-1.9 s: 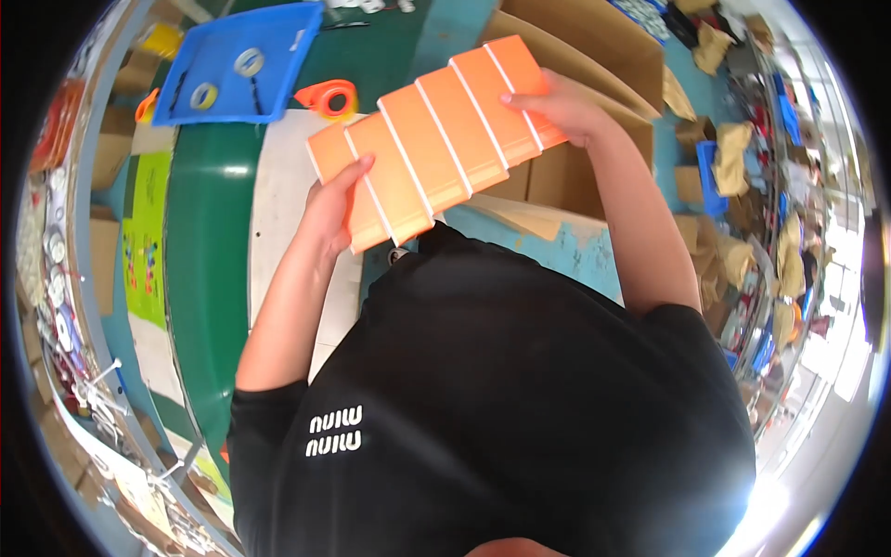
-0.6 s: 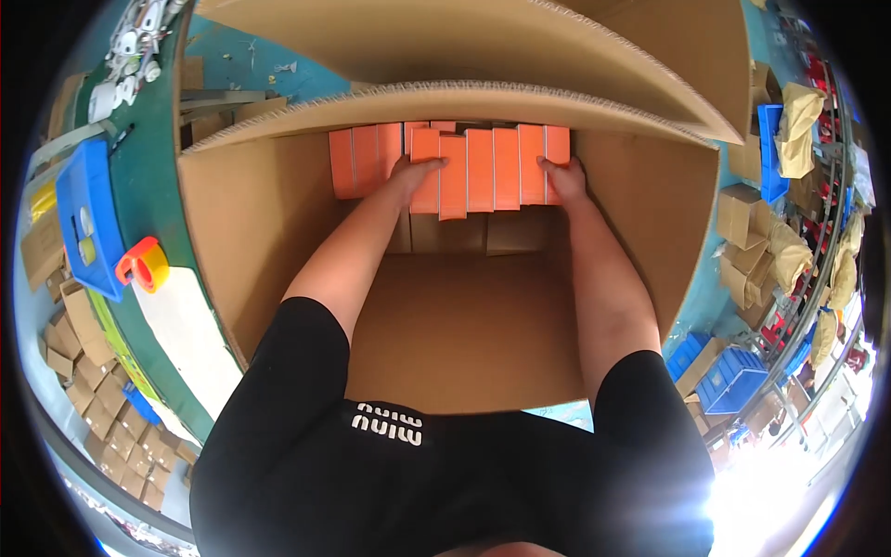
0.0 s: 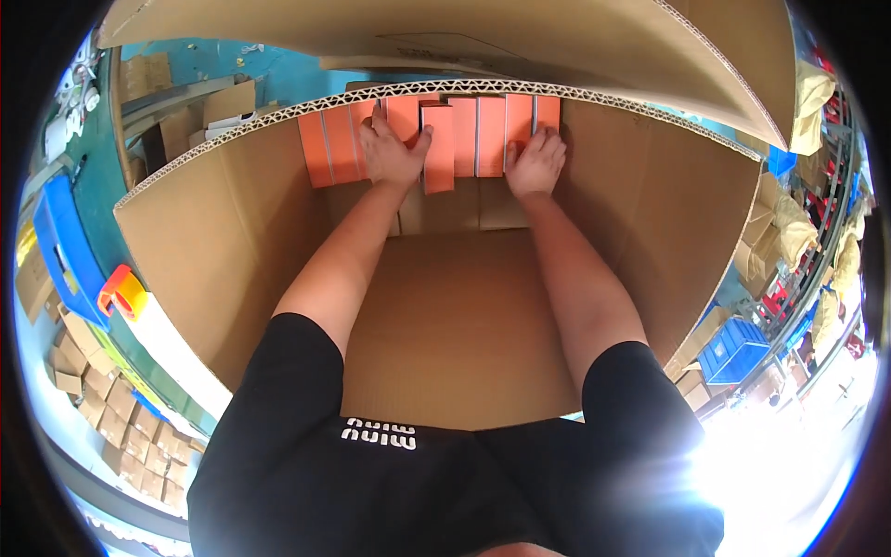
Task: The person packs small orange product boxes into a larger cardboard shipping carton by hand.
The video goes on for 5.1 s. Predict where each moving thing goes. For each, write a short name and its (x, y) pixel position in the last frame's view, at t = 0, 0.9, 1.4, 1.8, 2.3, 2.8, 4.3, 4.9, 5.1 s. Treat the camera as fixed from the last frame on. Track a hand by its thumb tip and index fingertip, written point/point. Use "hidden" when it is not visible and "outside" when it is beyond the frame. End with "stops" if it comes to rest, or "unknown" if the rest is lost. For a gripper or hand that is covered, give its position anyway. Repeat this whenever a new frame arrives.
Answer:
row of orange boxes: (476, 136) (526, 127) (515, 127) stops
small orange and white box: (402, 125) (424, 115) (423, 278) (322, 236) (340, 207) (342, 199) (334, 220) stops
small orange and white box: (439, 148) (456, 126) (460, 308) (377, 244) (378, 200) (374, 196) (360, 188) (368, 205) (348, 197)
left hand: (433, 132)/(376, 109) (471, 154)/(389, 118) (427, 342)/(389, 229) (399, 246)/(340, 216) (383, 216)/(332, 216) (366, 204)/(344, 191) (383, 189)/(360, 185) (375, 198)/(362, 169) (373, 192)/(363, 189)
right hand: (515, 144)/(548, 123) (483, 142)/(463, 146) (467, 171)/(468, 182) (571, 317)/(591, 291) (567, 369)/(577, 349) (561, 380)/(562, 365) (567, 380)/(566, 362) (567, 386)/(565, 368) (561, 381)/(562, 365)

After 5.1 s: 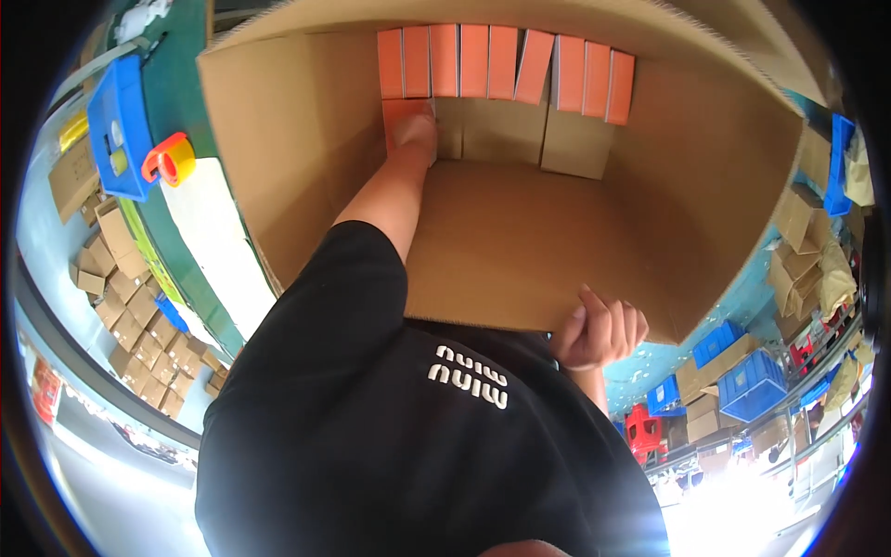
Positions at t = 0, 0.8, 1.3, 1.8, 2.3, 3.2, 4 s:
large cardboard shipping carton: (501, 167) (518, 139) (518, 135) (522, 121) (552, 100) (545, 160) (510, 189)
small orange and white box: (420, 123) (415, 171) (415, 171) (415, 171) (415, 171) (414, 136) (594, 102)
left hand: (445, 123)/(436, 119) (355, 328)/(357, 326) (370, 340)/(371, 335) (364, 337)/(365, 331) (382, 313)/(383, 308) (312, 348)/(315, 341) (324, 219)/(293, 212)
right hand: (587, 307)/(591, 291) (553, 262)/(567, 250) (565, 263)/(574, 244) (585, 251)/(594, 231) (610, 251)/(619, 236) (427, 135)/(458, 126) (614, 106)/(617, 106)

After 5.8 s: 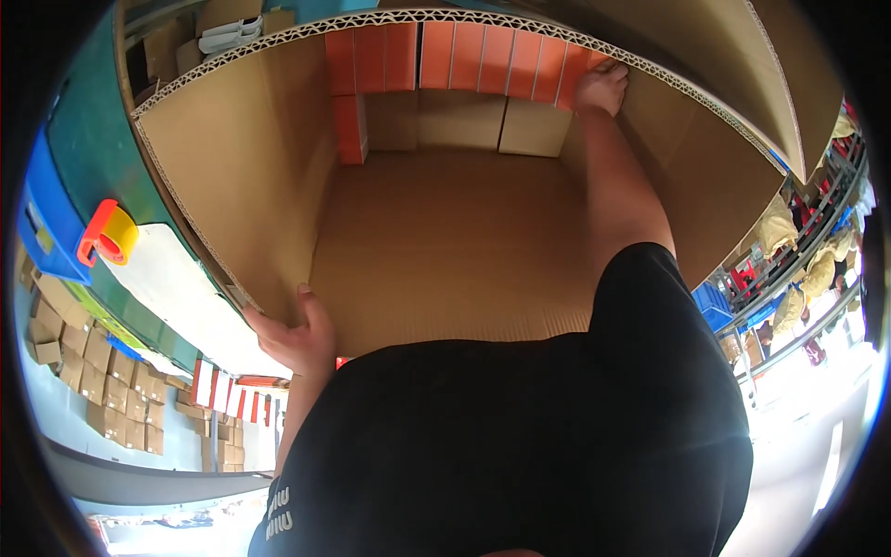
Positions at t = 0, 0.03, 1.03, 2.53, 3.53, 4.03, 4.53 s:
right hand: (594, 65)/(610, 63) (590, 65)/(607, 61) (578, 80)/(609, 52) (584, 93)/(604, 69) (577, 105)/(603, 74) (598, 103)/(603, 77) (595, 101)/(597, 73)

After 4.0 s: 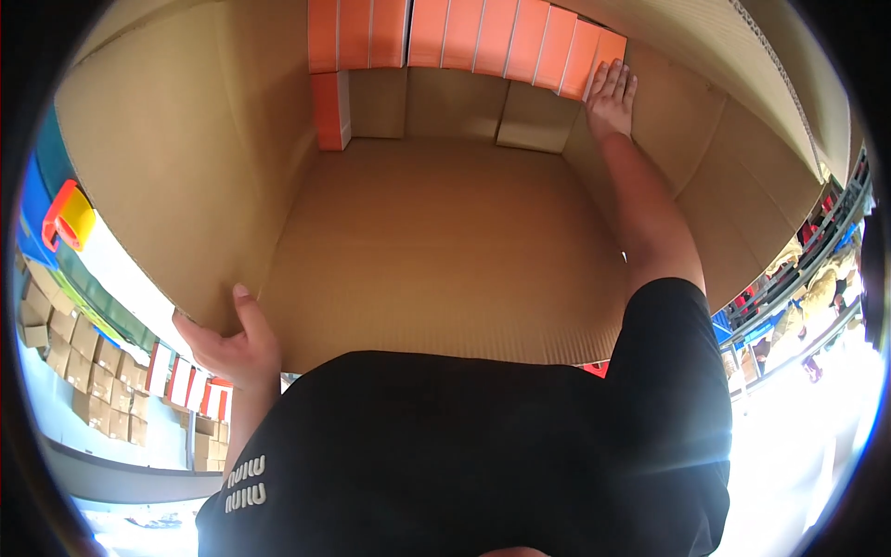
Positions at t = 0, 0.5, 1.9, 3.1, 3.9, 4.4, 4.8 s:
large cardboard shipping carton: (445, 174) (434, 177) (442, 139) (354, 129) (443, 170) (458, 139) (470, 138)
small orange and white box: (606, 64) (596, 61) (593, 53) (599, 44) (599, 44) (599, 44) (607, 32)
left hand: (236, 283)/(199, 283) (230, 280)/(195, 278) (229, 288)/(187, 286) (267, 275)/(204, 271) (245, 279)/(201, 287) (257, 273)/(211, 284) (240, 272)/(202, 285)
right hand: (602, 93)/(607, 65) (599, 91)/(602, 61) (557, 87)/(597, 50) (396, 34)/outside (552, 62)/(553, 69) (547, 31)/(552, 37) (594, 54)/(578, 57)

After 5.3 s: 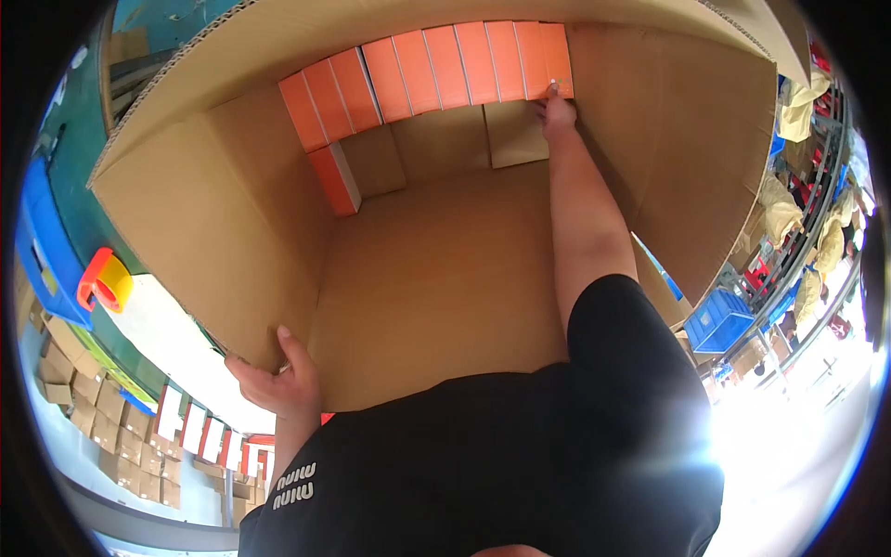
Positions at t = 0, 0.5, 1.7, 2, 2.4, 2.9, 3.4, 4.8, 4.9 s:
large cardboard shipping carton: (439, 195) (452, 268) (174, 492) stops
small orange and white box: (555, 61) (573, 113) hidden hidden hidden hidden hidden hidden hidden
small orange and white box: hidden (157, 411) (157, 411) (149, 412) (167, 438) (208, 374) (199, 384) (193, 418) (194, 418)
small orange and white box: hidden (184, 428) (184, 428) (168, 421) (202, 449) (234, 372) (209, 434) stops
small orange and white box: hidden (200, 442) (200, 442) (200, 442) (200, 442) (200, 442) (200, 442) (223, 404) (233, 411)
left hand: (277, 325)/(246, 330) (273, 316)/(254, 315) (191, 433)/(186, 441) (164, 420)/(166, 423) (206, 437)/(179, 431) (244, 361)/(252, 342) (203, 408)/(194, 407) (224, 369)/(232, 371) (229, 372)/(238, 375)
right hand: (551, 85)/(540, 94) (521, 188)/(525, 192) (104, 322)/(80, 328) (148, 377)/(124, 374) (159, 399)/(137, 376) (223, 338)/(217, 315) (215, 330)/(205, 313) (240, 360)/(200, 317) (242, 359)/(203, 316)

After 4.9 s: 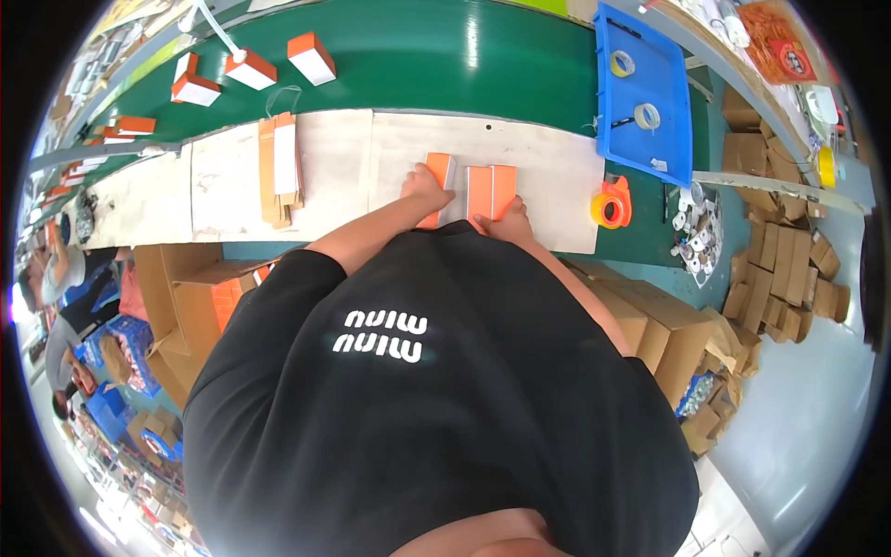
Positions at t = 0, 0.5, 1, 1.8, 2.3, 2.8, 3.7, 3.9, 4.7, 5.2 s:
small orange and white box: (504, 192) (511, 188) (501, 189) (501, 189) (501, 189) (501, 189) (527, 192) (542, 190) (531, 189) (531, 189)
small orange and white box: (479, 192) (479, 192) (479, 192) (479, 192) (479, 192) (479, 192) (505, 194) (512, 187) stops
small orange and white box: (437, 187) (463, 192) (452, 193) (452, 193) (452, 193) (452, 193) (484, 194) (491, 185) stops
small orange and white box: (312, 58) (312, 58) (311, 43) (448, 199) (434, 195) (434, 195) (461, 193) (468, 181) stops
small orange and white box: (251, 70) (251, 70) (251, 70) (251, 70) (251, 70) (322, 104) (445, 193) (447, 179) (458, 183) (458, 183)
small orange and white box: (196, 89) (196, 89) (196, 89) (196, 89) (196, 89) (196, 89) (196, 89) (196, 89) (249, 69) (402, 175)
left hand: (456, 188)/(421, 173) (441, 187)/(435, 166) (340, 46)/(316, 35) (451, 171)/(451, 165) (331, 64)/(316, 52) (339, 106)/(341, 84) (436, 210)/(429, 191) (430, 176)/(433, 163) (283, 71)/(281, 48) (431, 167)/(445, 151)
right hand: (477, 220)/(512, 200) (489, 205)/(511, 185) (541, 280)/(571, 275) (508, 281)/(536, 274) (499, 249)/(523, 239) (529, 288)/(542, 284) (518, 208)/(548, 200) (547, 210)/(579, 213) (508, 248)/(532, 229) (475, 252)/(491, 221)

